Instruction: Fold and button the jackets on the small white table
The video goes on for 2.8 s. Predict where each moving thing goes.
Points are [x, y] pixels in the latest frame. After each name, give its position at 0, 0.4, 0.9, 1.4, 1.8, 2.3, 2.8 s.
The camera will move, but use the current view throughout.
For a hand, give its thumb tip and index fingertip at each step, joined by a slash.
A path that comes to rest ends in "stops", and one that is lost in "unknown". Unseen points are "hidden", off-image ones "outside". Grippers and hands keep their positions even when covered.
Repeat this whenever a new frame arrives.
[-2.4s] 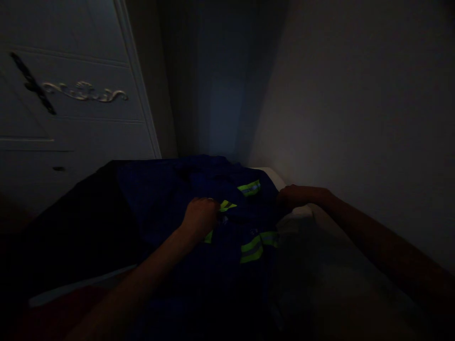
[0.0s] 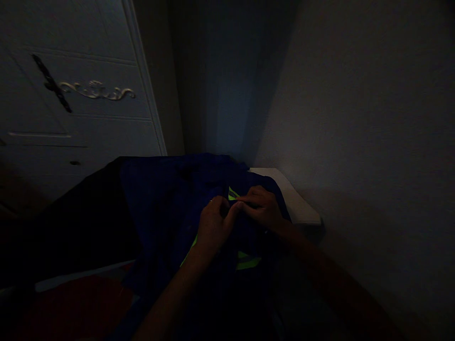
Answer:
blue jacket with reflective stripes: [206, 227] [204, 228] [212, 225] [213, 223] [213, 221] [205, 220] [198, 225]
left hand: [240, 203]/[230, 212] [228, 205]/[228, 220] unknown
right hand: [236, 202]/[234, 202] [233, 204]/[229, 204] [281, 178]/[280, 177] [263, 161]/[259, 152] [208, 173]/[206, 168] [201, 172]/[203, 166] [178, 176]/[178, 177]

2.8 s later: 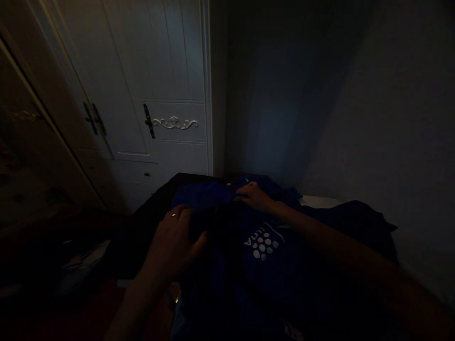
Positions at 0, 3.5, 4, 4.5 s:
blue jacket with reflective stripes: [259, 260] [263, 257] [261, 302] [261, 304]
right hand: [234, 199]/[234, 200] [269, 211]/[260, 202] [264, 292]/[245, 246] [230, 308]/[219, 284]

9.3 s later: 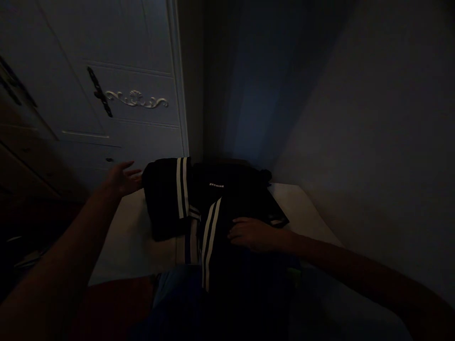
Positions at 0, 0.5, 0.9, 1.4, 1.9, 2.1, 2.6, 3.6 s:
black jacket with white stripes: [224, 208] [232, 205] [232, 204] [232, 207] [233, 206] [233, 207] [234, 210] [237, 209]
left hand: [137, 163]/[146, 169] [235, 208]/[232, 194] [237, 232]/[237, 232] [238, 223]/[239, 227] [235, 220]/[236, 224] [229, 218]/[230, 223] [223, 223]/[223, 231] [236, 204]/[234, 209]

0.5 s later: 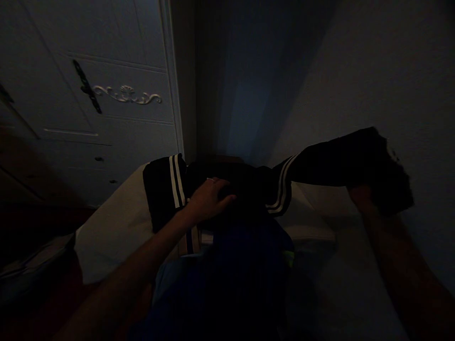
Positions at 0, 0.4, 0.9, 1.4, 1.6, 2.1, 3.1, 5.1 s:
black jacket with white stripes: [231, 194] [230, 195] [231, 197] [231, 196] [232, 197] [233, 199] [235, 200] [227, 214]
left hand: [234, 195]/[230, 184] [236, 220]/[236, 221] [237, 212]/[237, 216] [234, 209]/[235, 213] [229, 207]/[229, 212] [223, 211]/[224, 219] [234, 195]/[231, 200] unknown

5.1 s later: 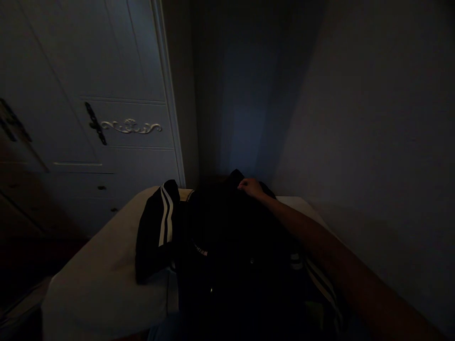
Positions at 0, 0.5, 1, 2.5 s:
black jacket with white stripes: [231, 246] [231, 241] [235, 238] [234, 275]
right hand: [239, 188]/[238, 188] [241, 165]/[240, 167] [238, 182]/[240, 183] [240, 226]/[246, 233]

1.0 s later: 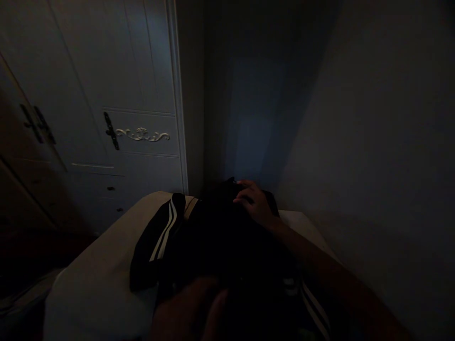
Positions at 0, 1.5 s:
black jacket with white stripes: [227, 256] [223, 295]
right hand: [235, 199]/[237, 200] [232, 246]/[239, 251]

